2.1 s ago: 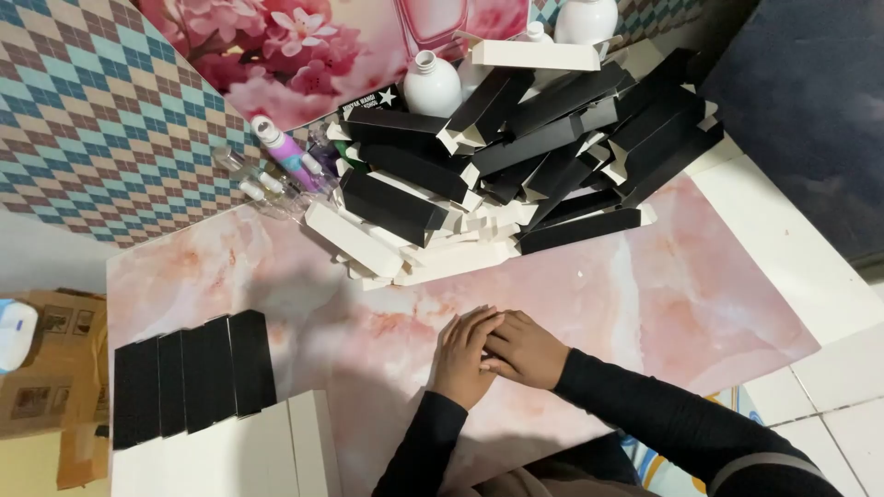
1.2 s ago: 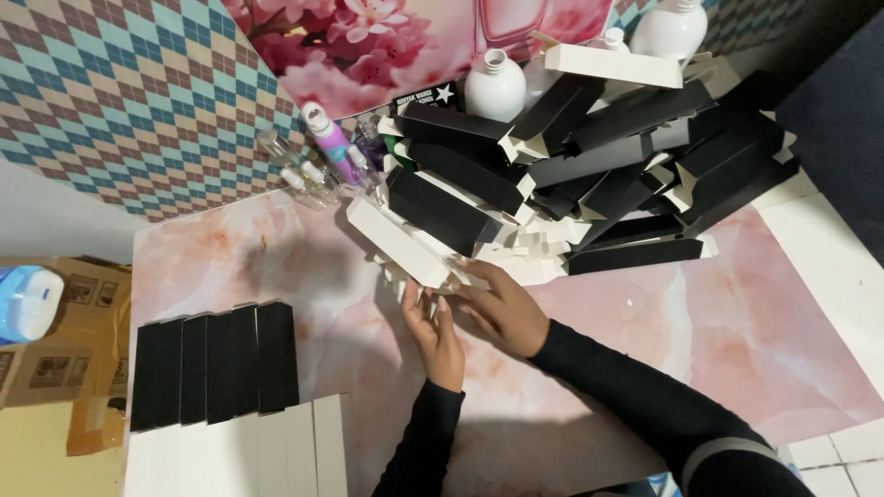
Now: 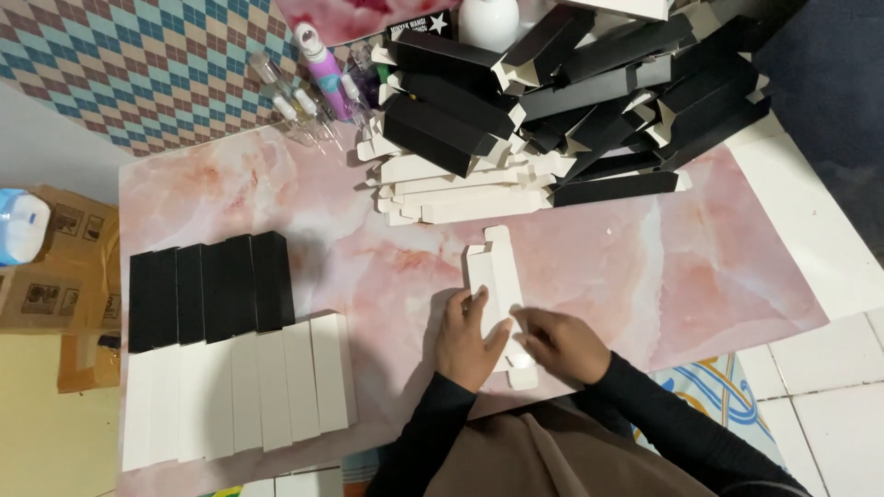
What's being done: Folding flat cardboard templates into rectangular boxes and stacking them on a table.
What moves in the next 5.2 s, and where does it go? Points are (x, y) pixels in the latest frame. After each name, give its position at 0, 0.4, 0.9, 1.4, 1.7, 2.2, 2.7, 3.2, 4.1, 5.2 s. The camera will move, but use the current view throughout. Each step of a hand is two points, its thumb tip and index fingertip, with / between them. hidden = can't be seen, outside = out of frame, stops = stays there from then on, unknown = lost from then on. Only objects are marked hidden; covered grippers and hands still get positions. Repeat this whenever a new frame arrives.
white cardboard box template: (497, 304) (510, 306) (513, 290) stops
left hand: (509, 323)/(483, 290) (519, 327)/(505, 288) (525, 312)/(511, 268) (524, 309)/(511, 266) (524, 309)/(511, 267) (524, 310)/(510, 267) (525, 310)/(510, 269) (525, 311)/(510, 269) (514, 307)/(493, 260) (515, 303)/(501, 266)
right hand: (516, 339)/(513, 317) (531, 300)/(527, 288) (518, 242)/(528, 234) (519, 247)/(525, 235) (524, 262)/(531, 254) (537, 293)/(541, 283) (543, 317)/(548, 308) (548, 344)/(557, 340) (530, 327)/(534, 307) (524, 272)/(523, 268)

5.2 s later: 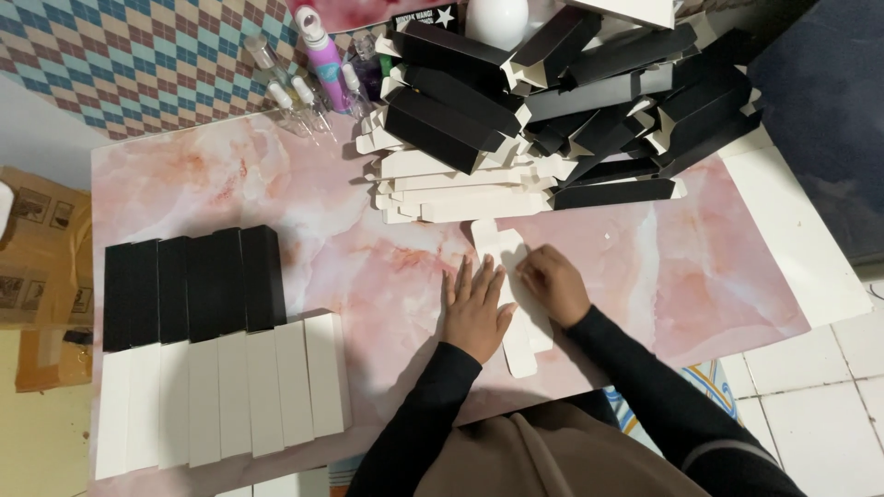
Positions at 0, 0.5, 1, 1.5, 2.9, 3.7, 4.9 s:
right hand: (523, 274)/(522, 269) (507, 249)/(510, 238) (513, 265)/(518, 259) (518, 282)/(521, 277) (526, 320)/(528, 313) (533, 345)/(537, 340) (538, 249)/(544, 242)

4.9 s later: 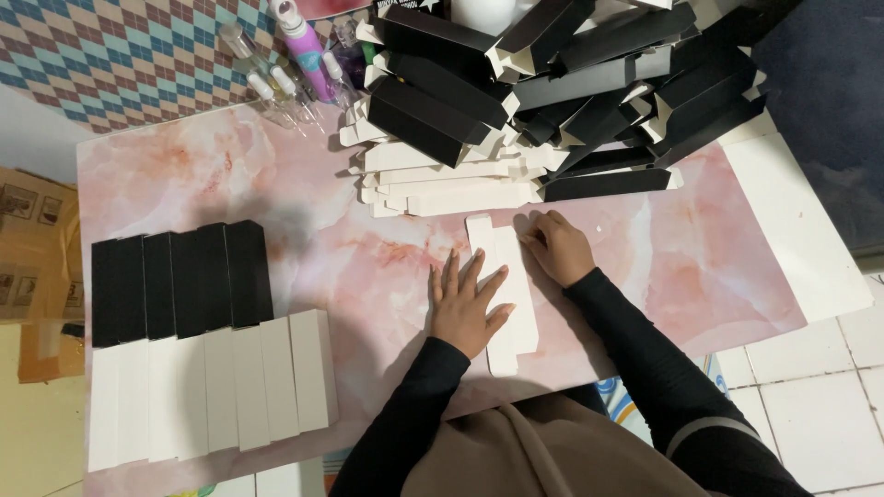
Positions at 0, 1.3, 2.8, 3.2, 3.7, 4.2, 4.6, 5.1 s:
left hand: (514, 306)/(505, 267) (516, 310)/(505, 270) (507, 311)/(485, 262) (506, 311)/(500, 271) stops
right hand: (528, 242)/(534, 235) (544, 342)/(552, 341) (505, 323)/(501, 295) (520, 316)/(506, 299) (522, 245)/(530, 240) (523, 254)/(530, 246) (534, 301)/(537, 292) (536, 343)/(542, 339)

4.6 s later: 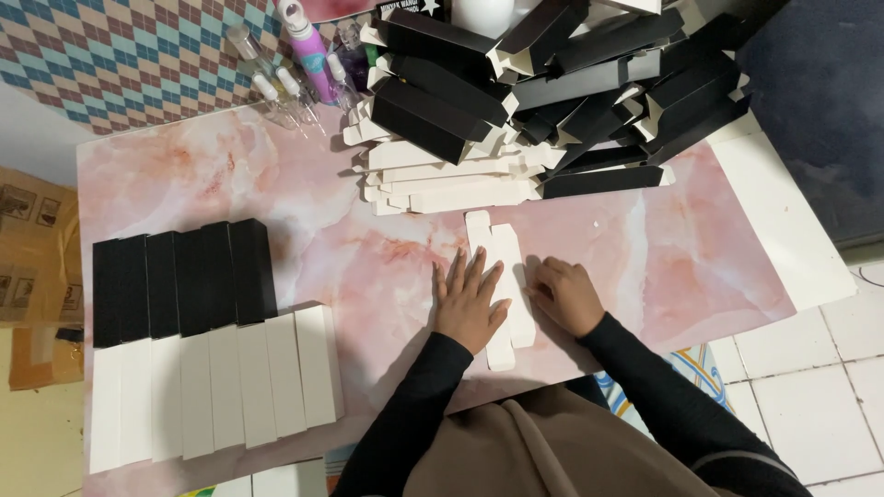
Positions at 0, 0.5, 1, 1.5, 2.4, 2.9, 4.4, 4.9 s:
left hand: (510, 302)/(500, 263) (510, 301)/(500, 263) (509, 301)/(497, 261) (509, 302)/(490, 261) (494, 292)/(489, 266) (491, 294)/(490, 261) (499, 298)/(504, 267) (504, 298)/(504, 271)
right hand: (535, 296)/(538, 287) (538, 337)/(544, 332) (524, 287)/(533, 277) (499, 241)/(504, 232) (504, 272)/(507, 266) (513, 317)/(513, 309) (503, 300)/(517, 284) (517, 258)/(521, 251)

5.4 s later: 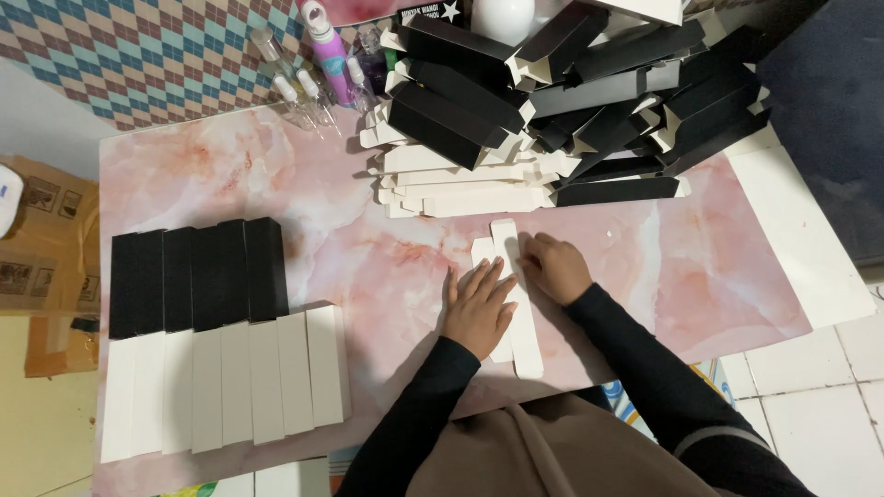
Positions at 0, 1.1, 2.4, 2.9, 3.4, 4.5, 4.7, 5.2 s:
white cardboard box template: (511, 297) (512, 301) (493, 297) (494, 297) (496, 315) (500, 329) (505, 332) (499, 322)
left hand: (517, 304)/(514, 278) (515, 307)/(504, 263) (495, 306)/(469, 257) (497, 296)/(485, 274) (487, 289)/(470, 263) (488, 293)/(472, 271) (494, 293)/(475, 270) (481, 286)/(460, 267)
right hand: (524, 265)/(528, 257) (514, 317)/(528, 291) (501, 290)/(506, 263) (483, 273)/(487, 263) (495, 271)/(509, 239) (499, 264)/(498, 268) (502, 266)/(504, 281) (496, 271)/(495, 269)

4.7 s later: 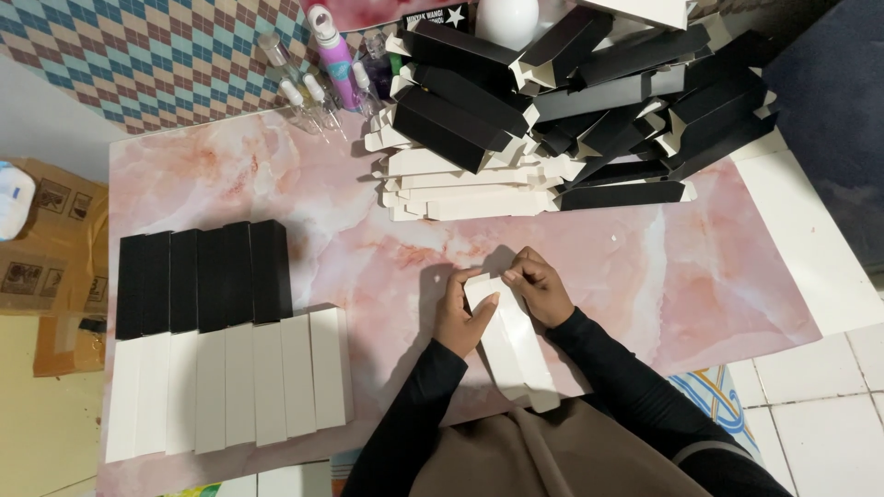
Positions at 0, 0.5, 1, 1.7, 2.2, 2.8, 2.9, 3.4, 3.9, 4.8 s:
white cardboard box template: (508, 335) (502, 326) (506, 327) (507, 330) (511, 338) (509, 321) (504, 315) (505, 307) (511, 310) (501, 297)
left hand: (497, 297)/(479, 274) (484, 289)/(464, 270) (490, 291)/(469, 269) (493, 294)/(469, 269) (489, 293)/(468, 267) (497, 296)/(472, 264) (492, 293)/(465, 261) (489, 290)/(458, 252) (507, 312)/(469, 254) (479, 289)/(460, 259)
right hand: (505, 269)/(508, 284) (499, 275)/(499, 272) (498, 278)/(505, 280) (491, 278)/(499, 275) (497, 272)/(500, 281) (520, 255)/(519, 272) (519, 255)/(515, 269) (516, 260)/(514, 235) (506, 270)/(497, 246) (508, 267)/(506, 243)

